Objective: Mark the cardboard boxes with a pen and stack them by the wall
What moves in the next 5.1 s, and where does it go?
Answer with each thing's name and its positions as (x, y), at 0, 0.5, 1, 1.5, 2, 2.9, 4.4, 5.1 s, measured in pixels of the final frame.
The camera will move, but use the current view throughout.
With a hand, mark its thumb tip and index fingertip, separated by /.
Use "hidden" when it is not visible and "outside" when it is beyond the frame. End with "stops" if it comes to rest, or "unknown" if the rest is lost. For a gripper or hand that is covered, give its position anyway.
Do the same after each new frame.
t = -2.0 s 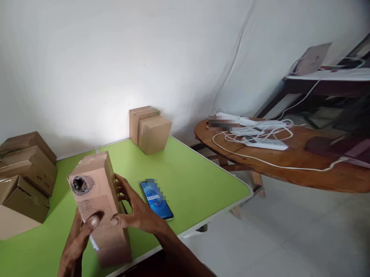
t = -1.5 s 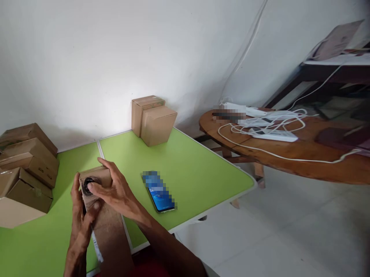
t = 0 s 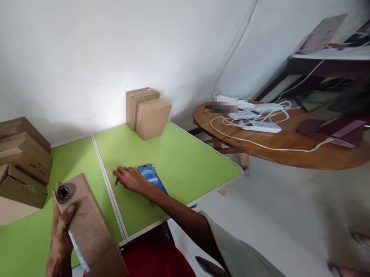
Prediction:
long cardboard box with white label: (90, 227) (106, 230) (105, 228) (107, 228) (107, 229) (105, 228) (100, 194) (96, 197)
black and silver pen: (117, 181) (113, 194) (123, 181) (144, 182) (117, 189) (122, 176) (127, 181) (127, 181)
smartphone: (153, 178) (153, 178) (153, 178) (153, 178) (153, 178) (153, 178) (148, 183) (91, 197)
left hand: (71, 200)/(63, 186) (90, 197)/(71, 177) (87, 196)/(71, 178) (88, 196)/(73, 178) (88, 197)/(74, 177) (88, 199)/(72, 178) (96, 193)/(78, 172) unknown
right hand: (119, 175)/(116, 177) (98, 199)/(92, 195) (120, 183)/(117, 156) (131, 178)/(133, 187) (101, 193)/(97, 191) (105, 175)/(103, 174) (148, 191)/(151, 186) (91, 226)/(89, 190)

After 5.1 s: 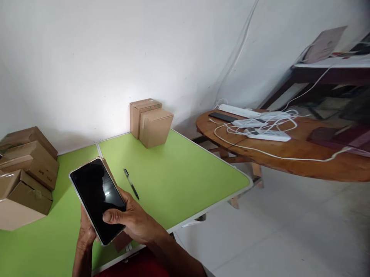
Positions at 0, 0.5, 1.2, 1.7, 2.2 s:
long cardboard box with white label: (101, 205) (97, 207) (103, 220) (42, 252) outside
smartphone: (99, 200) (114, 197) (154, 187) (153, 192) (153, 192)
right hand: (98, 229)/(96, 195) (114, 214)/(108, 193) (154, 186)/(159, 186) (101, 250)/(86, 212) (9, 276)/(1, 248)

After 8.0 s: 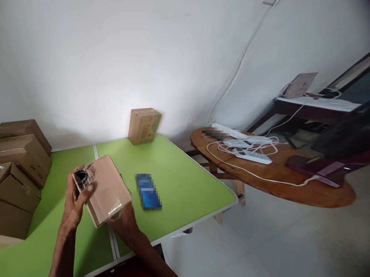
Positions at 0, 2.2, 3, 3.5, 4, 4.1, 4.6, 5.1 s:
plain taped cardboard box: (104, 190) hidden (111, 191) (111, 191) (113, 190) (115, 193) (111, 191) (110, 189)
black and silver pen: hidden (125, 180) (138, 173) (133, 179) (145, 172) (146, 166) (132, 170) (133, 176)
right hand: (102, 214)/(109, 186) (128, 194)/(128, 190) (122, 178)/(120, 175) (111, 182)/(105, 180) (121, 174)/(121, 176) (124, 163)/(121, 165) (134, 178)/(134, 180) (135, 188)/(135, 185)

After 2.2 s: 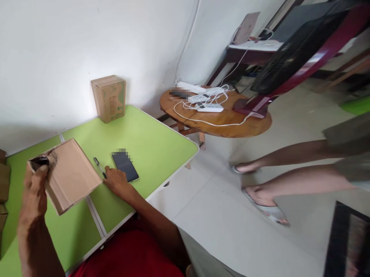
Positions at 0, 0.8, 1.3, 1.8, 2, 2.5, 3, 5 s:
plain taped cardboard box: hidden (75, 190) (77, 190) (79, 188) (82, 190) (78, 189) (77, 188) (67, 203)
black and silver pen: (100, 168) (93, 165) (92, 172) (105, 159) (102, 153) (105, 155) (107, 161) hidden
smartphone: (125, 165) (125, 165) (125, 165) (125, 165) (125, 165) (125, 165) (125, 165) (87, 199)
right hand: (106, 180)/(105, 177) (65, 181)/(71, 174) (58, 188)/(57, 185) (72, 173)/(79, 173) (69, 161)/(75, 160) (109, 163)/(110, 164) (111, 172)/(111, 169) (80, 228)/(80, 202)

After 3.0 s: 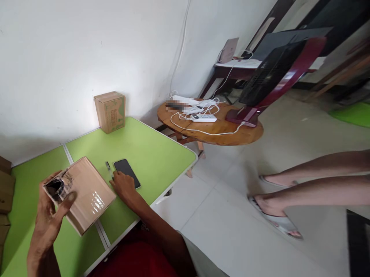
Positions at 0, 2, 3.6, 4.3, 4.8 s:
plain taped cardboard box: (83, 195) (73, 210) (64, 251) outside hidden
black and silver pen: (110, 170) hidden (111, 187) stops
smartphone: (127, 174) (92, 205) (134, 184) stops
left hand: (75, 189)/(61, 176) (73, 196)/(64, 179) outside/(38, 245) outside unknown
right hand: (114, 180)/(114, 178) (91, 229)/(88, 207) (94, 220)/(85, 233) outside outside

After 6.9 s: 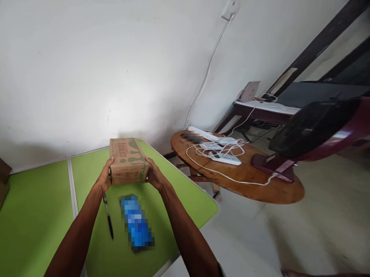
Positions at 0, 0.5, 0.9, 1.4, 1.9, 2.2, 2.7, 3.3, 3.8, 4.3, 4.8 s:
green-printed coconut milk cardboard box: (128, 161) (94, 188) (63, 233) (33, 250) (46, 231) (23, 235) (18, 247) outside outside (78, 262) (65, 211)
left hand: (114, 157)/(119, 161) (47, 213)/(80, 204) outside/(43, 234) outside (10, 267)/(1, 234) outside outside outside/(32, 244) outside/(44, 248) (69, 254)/(49, 206) (50, 203)/(38, 174)
right hand: (146, 154)/(135, 161) (146, 178)/(128, 175) (102, 257)/(95, 201) (73, 249)/(75, 208) (77, 236)/(83, 210) (82, 235)/(83, 221) (55, 229)/(61, 213) (51, 273)/(96, 203) (50, 272)/(83, 216) (54, 232)/(87, 190) (129, 204)/(126, 202)

